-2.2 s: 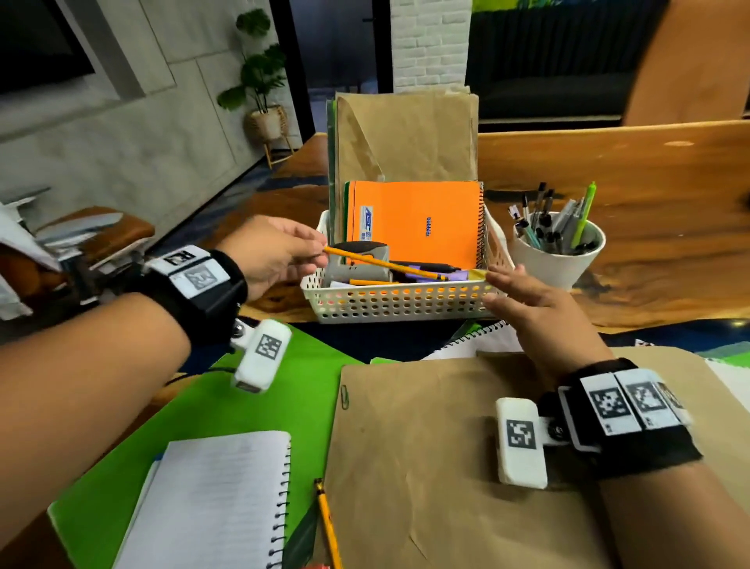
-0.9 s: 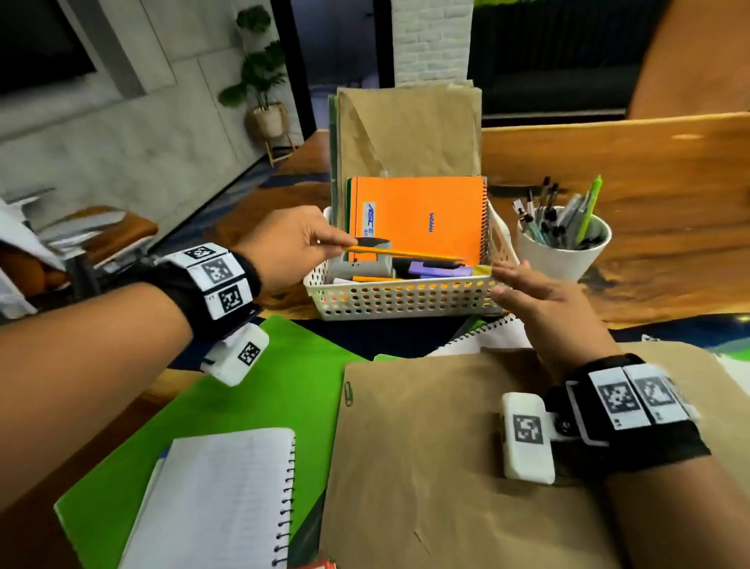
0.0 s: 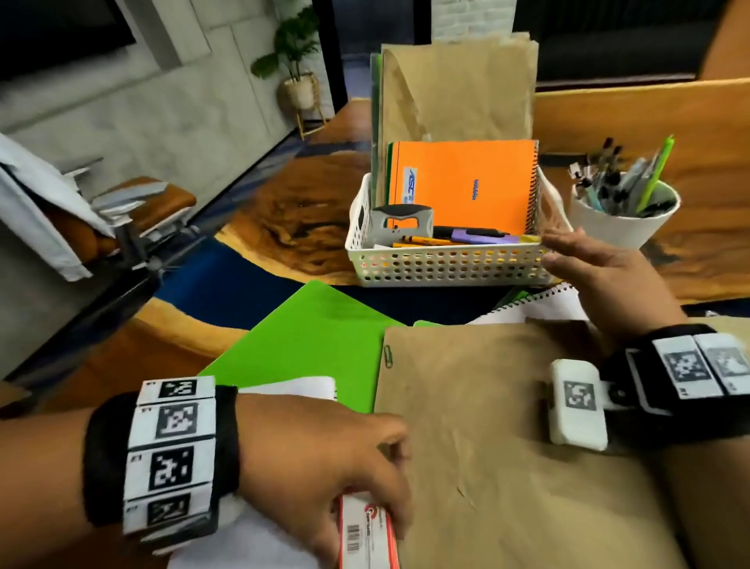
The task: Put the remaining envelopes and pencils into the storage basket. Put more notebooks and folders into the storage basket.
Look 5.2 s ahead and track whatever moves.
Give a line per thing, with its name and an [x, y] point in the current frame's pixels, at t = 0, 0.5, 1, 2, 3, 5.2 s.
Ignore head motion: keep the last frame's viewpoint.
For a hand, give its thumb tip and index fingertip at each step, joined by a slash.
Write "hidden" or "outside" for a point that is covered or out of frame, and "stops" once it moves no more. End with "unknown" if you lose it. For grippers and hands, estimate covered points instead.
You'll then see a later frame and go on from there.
small red and white box: [367, 534] [399, 287] [402, 290] [507, 231] stops
brown paper envelope: [516, 452] [516, 452] [516, 452] [516, 452] [489, 491] [430, 9]
orange spiral notebook: [463, 188] [463, 188] [463, 188] [463, 188] [463, 188] [443, 187]
left hand: [349, 545]/[414, 516] [382, 266]/[420, 283] [382, 276]/[424, 286] [376, 267]/[415, 279] [331, 342]/[334, 340] [363, 68]/[369, 51]
right hand: [545, 256]/[543, 232] [543, 249]/[538, 221] [388, 315]/[386, 282] [509, 225]/[490, 200] [600, 433]/[597, 405] [479, 158]/[470, 158]

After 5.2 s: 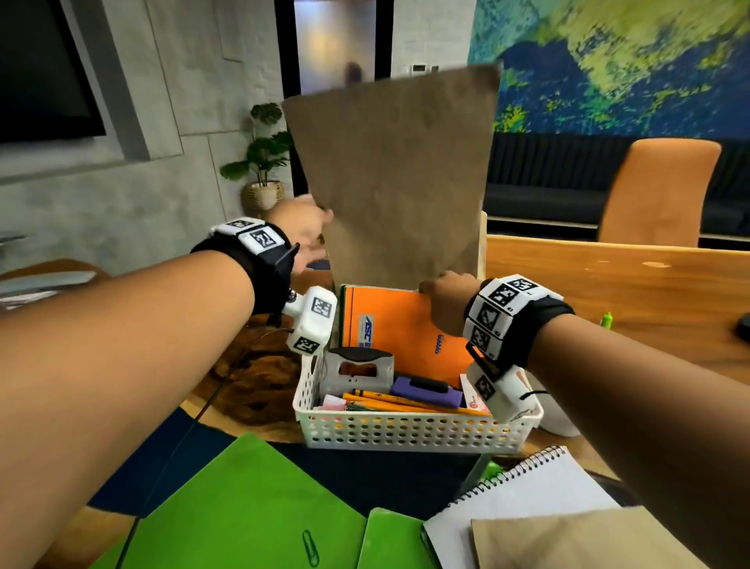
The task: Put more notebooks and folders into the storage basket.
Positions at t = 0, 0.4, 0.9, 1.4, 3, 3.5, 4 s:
brown paper envelope: [398, 182] [419, 243] [418, 247] [418, 247] [418, 247] hidden hidden
brown paper envelope: [574, 542] [574, 542] [574, 542] outside [329, 154] [415, 237] [423, 240]
orange spiral notebook: [404, 332] [412, 334] [423, 336] [423, 336] [408, 328] stops
left hand: [331, 216]/[339, 204] [346, 276]/[347, 272] [355, 418]/[369, 425] [373, 519]/[379, 517] [261, 190]/[267, 170] [353, 250]/[349, 246] [353, 277]/[355, 283]
right hand: [441, 309]/[431, 305] [451, 302]/[432, 300] [510, 533]/[482, 478] [527, 524]/[508, 501] [436, 331]/[439, 287] [448, 318]/[445, 292] [447, 321]/[449, 309]

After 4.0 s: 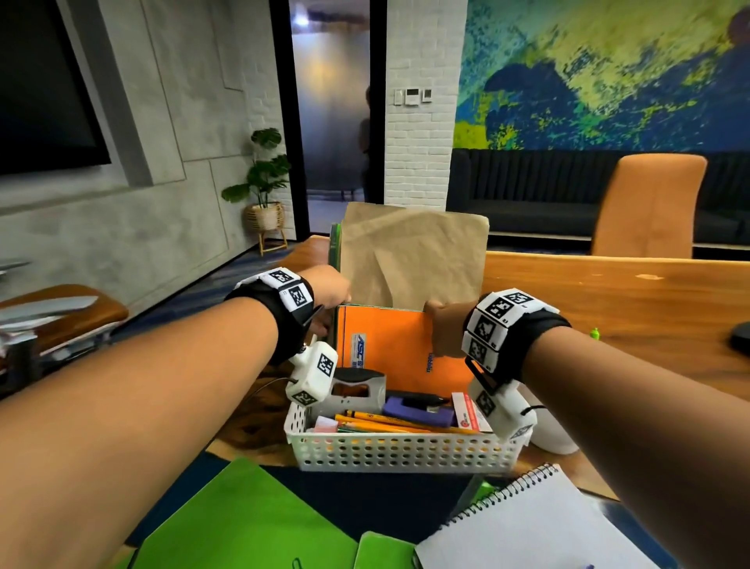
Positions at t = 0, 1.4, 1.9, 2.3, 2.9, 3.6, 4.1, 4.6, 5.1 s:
brown paper envelope: [412, 260] [400, 275] stops
blue spiral notebook: hidden outside [358, 457] [346, 482] [316, 480] [326, 500] [405, 420] [374, 479] [356, 461]
orange spiral notebook: [404, 350] [424, 364] stops
left hand: [345, 298]/[347, 304] outside [285, 383]/[238, 331] [264, 470]/[297, 437] [308, 512]/[325, 441] [278, 526]/[320, 447] [249, 456]/[251, 429] [293, 539]/[349, 453] [313, 490]/[323, 441]
right hand: [439, 339]/[440, 328] [363, 529]/[356, 498] [406, 475]/[396, 438] [393, 488]/[390, 446] outside/[331, 479] [382, 550]/[355, 457] [488, 453]/[453, 401] [433, 482]/[399, 411] [416, 451]/[426, 381]

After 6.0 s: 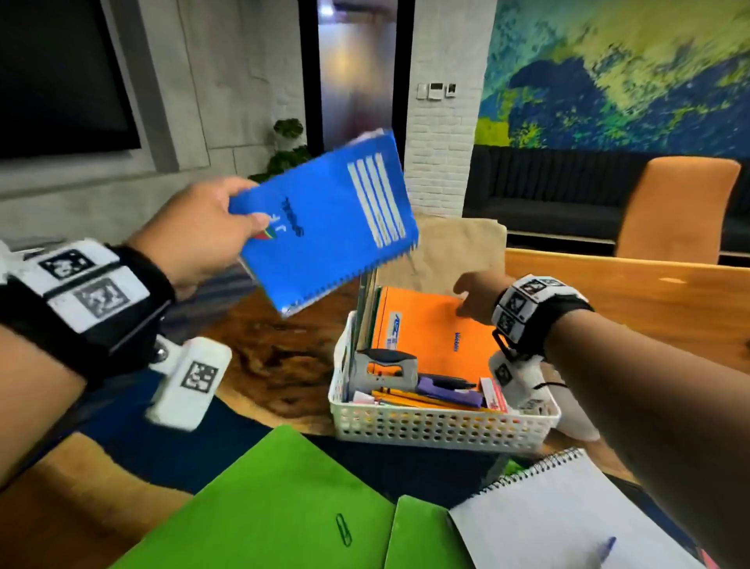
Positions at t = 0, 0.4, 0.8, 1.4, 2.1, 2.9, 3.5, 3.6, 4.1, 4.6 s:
blue spiral notebook: [328, 223] [397, 202] [428, 303] [436, 306] stops
light green spiral notebook: [551, 522] [551, 522] [551, 522] [551, 522] [551, 522] [551, 522] [551, 522] [551, 522] [479, 456] [409, 432]
orange spiral notebook: [434, 334] [424, 331] [429, 343] [445, 353] stops
left hand: [267, 217]/[278, 204] [340, 215]/[355, 199] [409, 294]/[415, 285] [407, 325]/[413, 336] [274, 415]/[281, 416] [284, 414]/[294, 412] [285, 410]/[293, 407] [284, 407]/[294, 404] [350, 418]/[371, 408] [376, 430]/[401, 415]
right hand: [458, 302]/[464, 294] [458, 318]/[460, 302] [460, 345]/[452, 318] [469, 308]/[466, 306] [372, 512]/[360, 496] [343, 538]/[334, 510] [494, 390]/[484, 398] [493, 465]/[473, 466] [459, 410]/[487, 392] [432, 444]/[480, 369]

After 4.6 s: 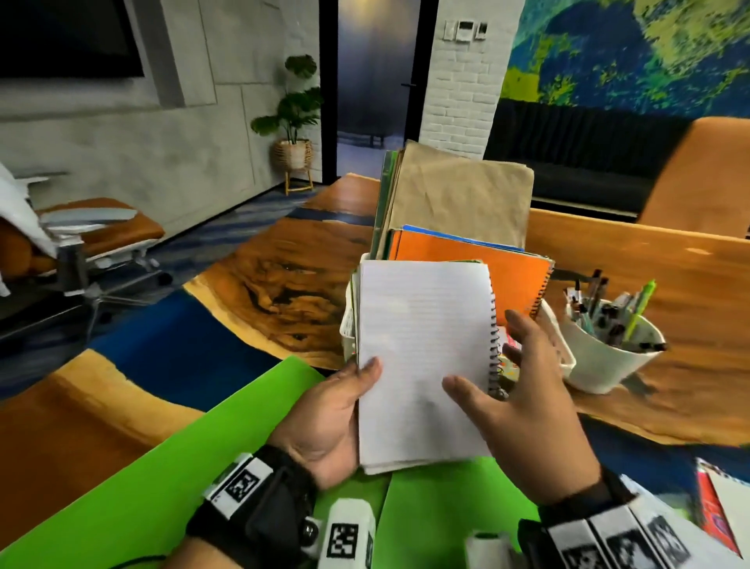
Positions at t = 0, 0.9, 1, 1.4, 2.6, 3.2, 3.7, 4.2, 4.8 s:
light green spiral notebook: [424, 364] [423, 381] [424, 382] [417, 382] [399, 299] [434, 122] [485, 236] [441, 229] [429, 232]
orange spiral notebook: [486, 267] [486, 267] [486, 267] [486, 267] [486, 267] [442, 283] [456, 287] [443, 281] [443, 270]
left hand: [388, 363]/[413, 353] [401, 374]/[405, 342] [406, 380]/[408, 340] [389, 376]/[405, 343] [364, 337]/[359, 351] [377, 123]/[377, 85] [472, 237]/[480, 223] [393, 238]/[401, 242] [388, 222]/[405, 226]
right hand: [445, 379]/[501, 310] [407, 408]/[423, 382] [394, 425]/[416, 393] [444, 404]/[425, 363] [460, 317]/[456, 291] [477, 297]/[476, 274] [479, 291]/[478, 252] [467, 281]/[465, 245] [474, 255]/[464, 226]

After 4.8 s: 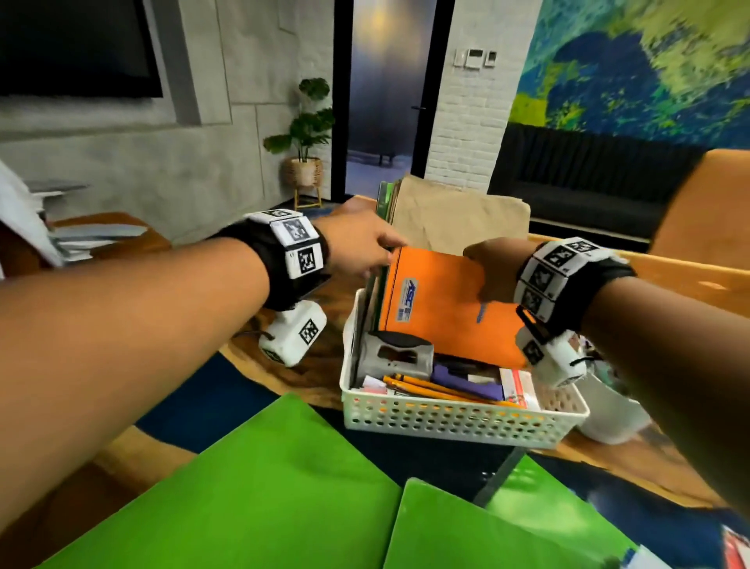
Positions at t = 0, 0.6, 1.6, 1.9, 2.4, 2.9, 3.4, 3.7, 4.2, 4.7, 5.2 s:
light green spiral notebook: [446, 274] [430, 287] stops
dark green spiral notebook: hidden hidden outside [451, 460] [427, 439] [455, 448] [447, 451] [439, 451] [426, 453] [418, 470] [429, 416]
orange spiral notebook: [451, 307] [449, 317] [490, 357] stops
left hand: [396, 257]/[414, 260] [388, 304]/[390, 266] outside [404, 467]/[421, 438] [412, 470]/[427, 436] [394, 470]/[420, 439] [392, 480]/[399, 430] [399, 474]/[408, 419] [416, 483]/[418, 422] [377, 495]/[435, 458] [413, 488]/[414, 418]
right hand: [484, 291]/[474, 259] [463, 309]/[475, 263] outside/[577, 523] [494, 474]/[543, 407] [389, 536]/[430, 482] [546, 454]/[536, 430] [536, 449]/[522, 437] [489, 501]/[444, 451] [442, 505]/[456, 443] [446, 540]/[487, 437] [503, 477]/[550, 452]

